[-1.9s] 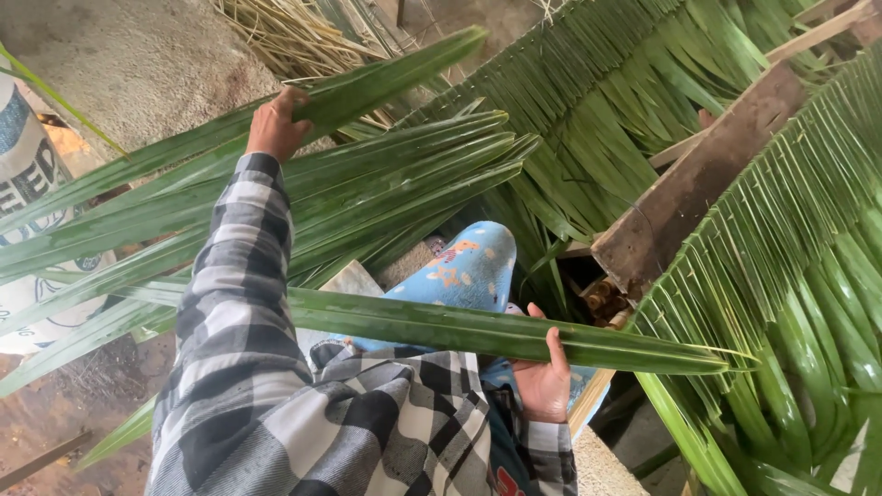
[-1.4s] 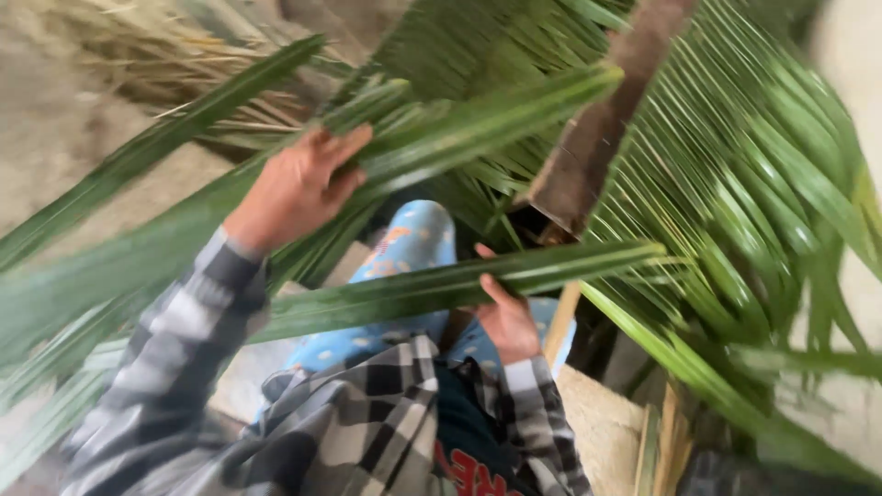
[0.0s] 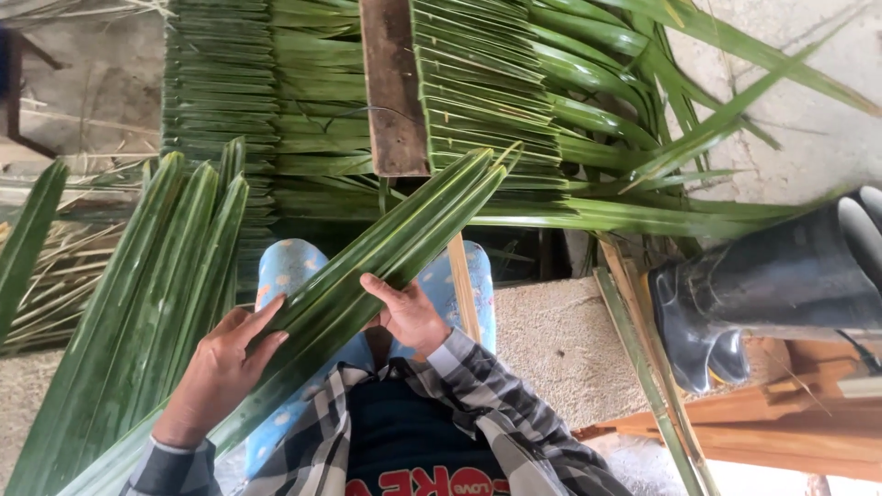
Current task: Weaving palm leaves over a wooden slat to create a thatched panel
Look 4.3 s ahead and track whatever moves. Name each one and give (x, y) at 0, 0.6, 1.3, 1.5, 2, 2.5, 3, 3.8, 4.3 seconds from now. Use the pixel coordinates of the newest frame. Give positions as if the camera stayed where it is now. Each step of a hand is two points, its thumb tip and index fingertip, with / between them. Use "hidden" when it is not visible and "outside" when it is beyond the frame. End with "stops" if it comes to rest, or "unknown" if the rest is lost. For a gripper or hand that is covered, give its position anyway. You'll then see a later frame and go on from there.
green palm leaf: (324, 338) (338, 353) (334, 325) (323, 296) (338, 287) (324, 290) (315, 285) (497, 250) (503, 256)
green palm leaf: (310, 310) (320, 326) (326, 293) (326, 273) (339, 265) (324, 267) (314, 264) (498, 237) (506, 240)
left hand: (281, 342)/(281, 297) (428, 355)/(418, 281) (366, 363)/(329, 288) (430, 305)/(426, 251) (434, 289)/(438, 246) (438, 285)/(434, 238) (418, 257)/(403, 257) (464, 231)/(449, 242) (459, 239)/(453, 238)
right hand: (369, 281)/(363, 276) (453, 291)/(444, 282) (391, 319)/(390, 287) (466, 272)/(471, 262) (473, 245)/(482, 252) (475, 238)/(479, 245) (471, 238)/(470, 246) (470, 240)/(470, 251) (543, 255)/(552, 247)

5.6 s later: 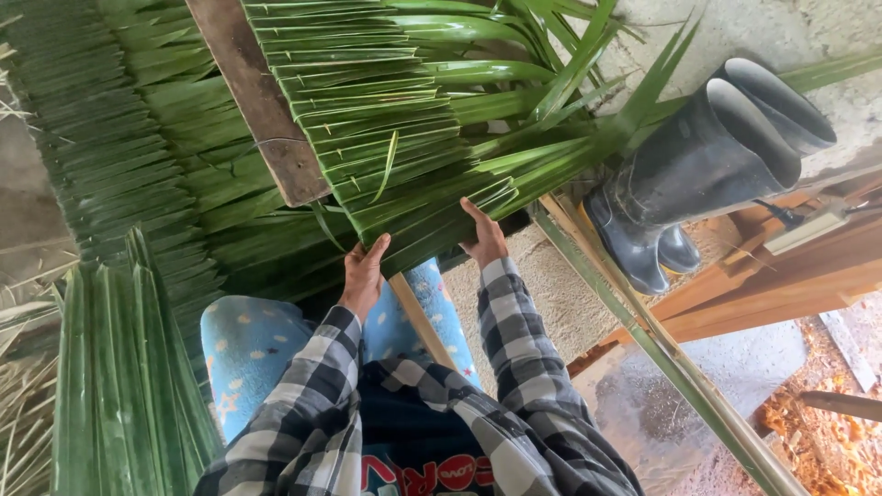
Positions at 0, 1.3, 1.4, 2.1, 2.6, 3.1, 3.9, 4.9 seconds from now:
left hand: (390, 233)/(384, 236) (384, 217)/(376, 232) (384, 218)/(375, 230) (368, 216)/(374, 230) (365, 218)/(371, 230) (372, 220)/(367, 241) (375, 220)/(367, 242) (347, 310)/(353, 317)
right hand: (455, 195)/(467, 209) (465, 205)/(484, 220) (463, 203)/(482, 219) (455, 201)/(471, 209) (458, 209)/(476, 220) (461, 208)/(476, 217) (393, 207)/(400, 222) (389, 206)/(411, 226)

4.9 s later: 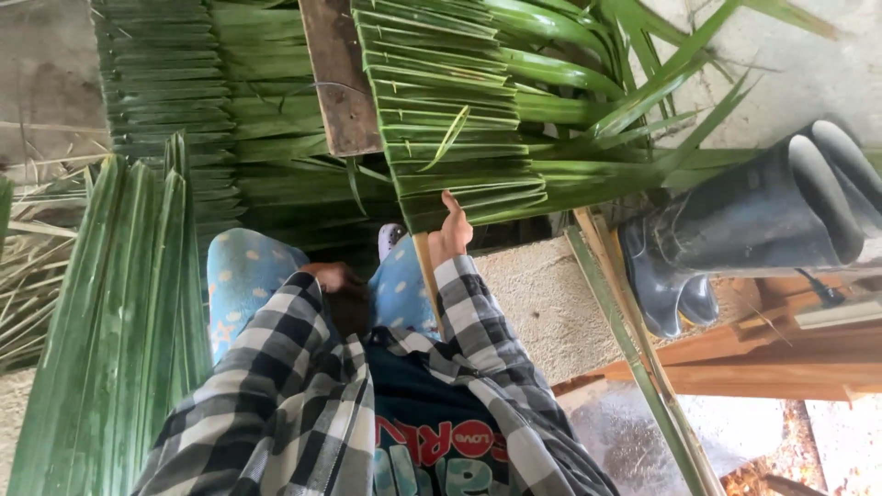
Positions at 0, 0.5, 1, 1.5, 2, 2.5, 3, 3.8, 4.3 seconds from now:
thin stitching strip: (449, 138) (449, 138) (449, 138) (454, 126) (434, 152) (431, 166) (417, 162) (447, 187) (441, 184)
left hand: (366, 274)/(368, 283) (347, 285)/(353, 283) (424, 146)/(421, 142) (434, 140)/(434, 142) (413, 173)/(411, 174) (423, 183)/(413, 176) (413, 181)/(411, 180) (426, 190)/(419, 187) (397, 185)/(395, 189)

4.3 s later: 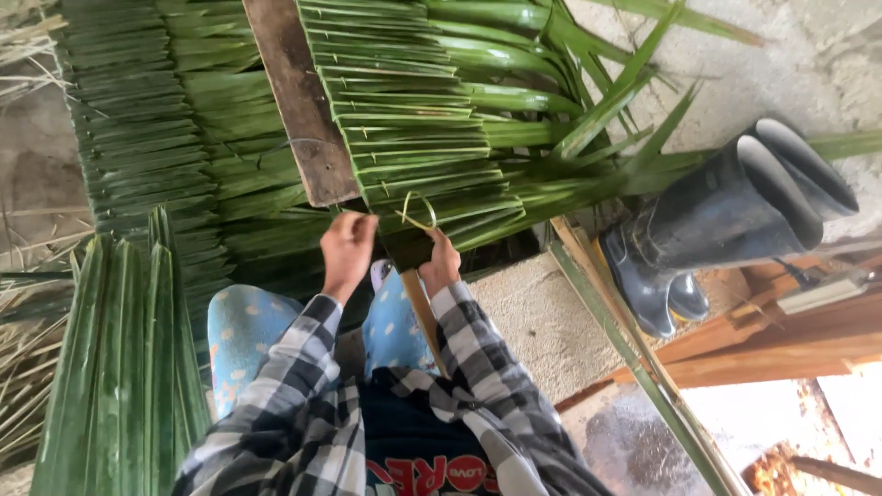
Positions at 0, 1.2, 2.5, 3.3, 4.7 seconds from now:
thin stitching strip: (420, 212) (420, 212) (413, 221) (414, 218) (414, 267)
left hand: (375, 222)/(373, 225) (385, 262)/(386, 257) (400, 263)/(409, 260) (409, 258)/(411, 258) (443, 308)/(435, 313)
right hand: (428, 220)/(434, 234) (433, 215)/(441, 236) (429, 223)/(439, 240) (431, 225)/(440, 239) (413, 215)/(422, 219)

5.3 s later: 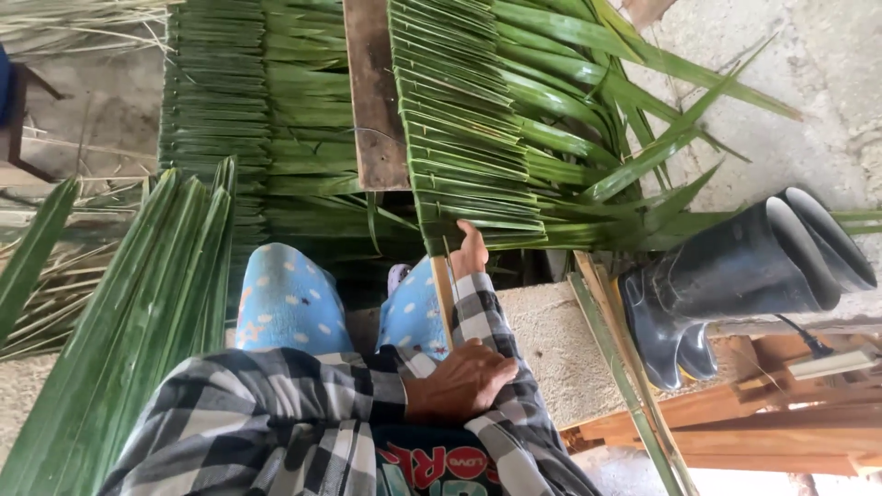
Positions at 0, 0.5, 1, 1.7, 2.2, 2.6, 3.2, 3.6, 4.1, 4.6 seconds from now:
pair of green palm leaves: hidden hidden hidden hidden hidden (61, 449) (61, 449) (34, 435) (44, 367) (62, 345)
thin stitching strip: (451, 282) (448, 276) (467, 253) (504, 207) stops
thatched panel on wooden slat: (489, 124) (488, 118) (494, 110) (510, 114) (491, 90) (489, 86) (495, 99) (492, 105) (492, 93) (479, 131)
left hand: (509, 376)/(497, 383) (524, 408)/(497, 390) (526, 370)/(535, 315) (397, 296)/(401, 301) (398, 292)/(408, 301) (390, 283)/(405, 284) (157, 306)/(116, 315) (100, 318)/(81, 309) (57, 291)/(90, 300) (64, 281)/(93, 287)
right hand: (465, 221)/(463, 227) (462, 222)/(460, 231) (472, 246)/(446, 247) (478, 261)/(456, 251) (487, 253)/(463, 244) (488, 247)/(469, 243) (488, 254)/(466, 250) (483, 268)/(467, 253) (494, 275)/(480, 266) (536, 292)/(522, 291)

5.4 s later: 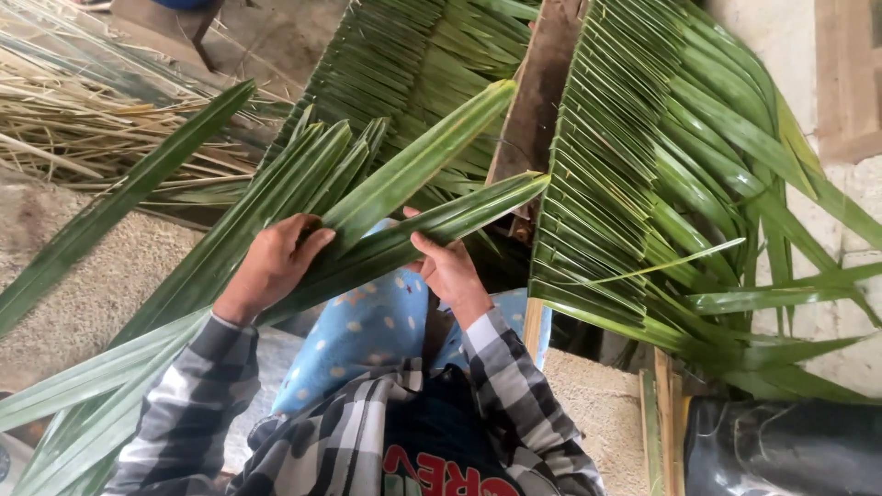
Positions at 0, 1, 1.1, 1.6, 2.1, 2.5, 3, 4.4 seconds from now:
pair of green palm leaves: (296, 269) (326, 262) (325, 266) (331, 276) (330, 285) (323, 276) (417, 296) (434, 284)
left hand: (330, 238)/(324, 230) (346, 246)/(359, 215) (349, 250)/(362, 216) (356, 259)/(372, 223) (361, 265)/(377, 233) (351, 260)/(374, 236) (487, 334)/(494, 276) (502, 345)/(528, 294)
right hand: (412, 235)/(411, 210) (411, 235)/(408, 227) (410, 239)/(409, 229) (409, 242)/(412, 232) (418, 232)/(418, 235) (425, 256)/(409, 258) (568, 314)/(553, 312) (593, 335)/(576, 338)

